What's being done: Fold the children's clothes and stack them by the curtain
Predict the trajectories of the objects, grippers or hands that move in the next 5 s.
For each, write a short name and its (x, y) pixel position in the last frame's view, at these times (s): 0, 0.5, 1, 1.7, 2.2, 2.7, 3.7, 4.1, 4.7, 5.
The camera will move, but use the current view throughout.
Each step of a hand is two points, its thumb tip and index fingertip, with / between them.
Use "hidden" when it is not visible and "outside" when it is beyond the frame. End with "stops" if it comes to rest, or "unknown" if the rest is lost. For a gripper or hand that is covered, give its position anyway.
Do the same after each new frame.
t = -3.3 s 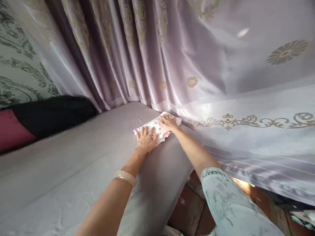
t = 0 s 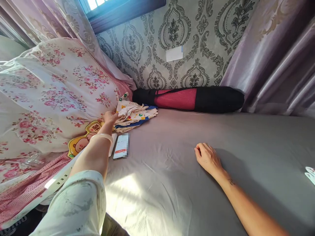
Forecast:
pale pink printed long-sleeved child's shirt: (126, 111) hidden hidden (163, 116) (179, 130) (189, 138) (211, 149) (204, 148) (205, 139) (208, 139)
right hand: (197, 148)/(196, 152) (197, 148)/(197, 151) (197, 148)/(197, 151) (197, 149)/(196, 151) (206, 141)/(202, 138) (219, 139)/(214, 137) (242, 147)/(237, 147) (212, 144)/(208, 139) (234, 131)/(231, 131) (235, 131)/(232, 132)

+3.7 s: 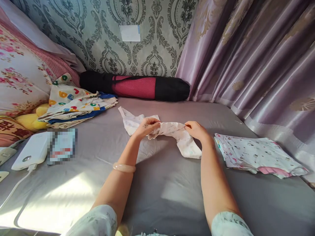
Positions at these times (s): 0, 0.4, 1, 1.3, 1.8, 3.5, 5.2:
pale pink printed long-sleeved child's shirt: (165, 130) (158, 130) (160, 123) (162, 122) (166, 122) (155, 115) (162, 91)
left hand: (161, 124)/(161, 125) (163, 124)/(163, 125) (151, 128)/(151, 125) (155, 127)/(155, 116) (154, 120)/(155, 120) unknown
right hand: (185, 126)/(182, 126) (164, 126)/(162, 123) (178, 113)/(178, 114) (177, 112)/(177, 114) (181, 111)/(180, 113) (188, 109)/(191, 105) (195, 67)/(192, 70)

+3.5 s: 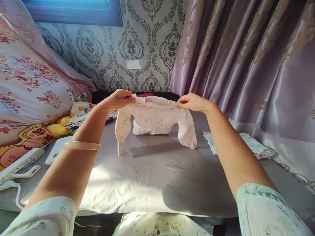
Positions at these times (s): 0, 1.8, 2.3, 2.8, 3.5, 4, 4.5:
pale pink printed long-sleeved child's shirt: (155, 116) (159, 98) (155, 101) (158, 105) (160, 107) (157, 121) (156, 141)
right hand: (175, 108)/(177, 106) (178, 84)/(177, 86) (176, 87)/(174, 89) (178, 89)/(177, 92) (179, 93)/(178, 96) (180, 97)/(182, 101) (171, 119)/(174, 122)

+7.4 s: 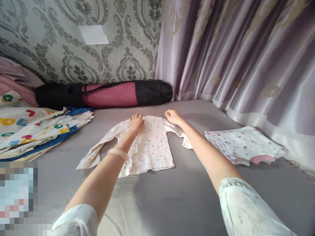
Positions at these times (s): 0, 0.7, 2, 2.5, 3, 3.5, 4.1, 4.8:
pale pink printed long-sleeved child's shirt: (148, 144) (141, 143) stops
left hand: (143, 121)/(143, 117) (162, 125)/(164, 123) (164, 126)/(163, 121) (165, 126)/(163, 120) (164, 127)/(162, 120) (164, 126)/(163, 121) (161, 130)/(159, 124) (148, 147)/(146, 140)
right hand: (166, 115)/(164, 115) (180, 136)/(187, 140) (193, 125)/(197, 125) (192, 124)/(191, 121) (163, 124)/(165, 120) (182, 127)/(183, 123) (181, 125)/(183, 119) (146, 124)/(150, 117)

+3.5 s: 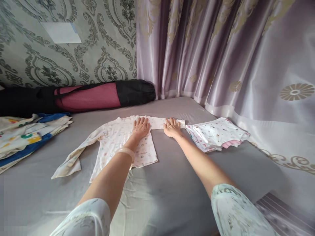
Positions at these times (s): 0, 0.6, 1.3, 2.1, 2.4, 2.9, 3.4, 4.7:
left hand: (149, 124)/(147, 119) (145, 128)/(143, 123) (131, 146)/(130, 139) (76, 153)/(79, 154) (86, 152)/(81, 153) (77, 154)/(70, 156) (55, 148)/(51, 147) (107, 128)/(109, 123)
right hand: (165, 124)/(167, 119) (164, 122)/(166, 116) (130, 123)/(134, 117) (108, 127)/(112, 122) (106, 128)/(112, 121) (106, 127)/(112, 121) (106, 128)/(112, 121) (108, 128)/(109, 123)

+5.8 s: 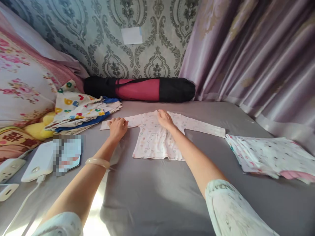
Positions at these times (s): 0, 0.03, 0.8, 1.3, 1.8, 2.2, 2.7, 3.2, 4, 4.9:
left hand: (128, 122)/(126, 123) (130, 122)/(129, 125) (140, 128)/(139, 127) (140, 137)/(136, 136) (139, 147)/(137, 140) (136, 148)/(138, 143) (159, 135)/(160, 130) (151, 134)/(146, 127) (165, 139)/(159, 131) (158, 137)/(150, 130)
right hand: (160, 114)/(159, 112) (164, 114)/(162, 113) (184, 129)/(185, 129) (183, 136)/(185, 134) (185, 149)/(183, 142) (189, 152)/(184, 147) (161, 143)/(160, 133) (174, 140)/(177, 131) (167, 126)/(170, 120) (157, 125)/(161, 119)

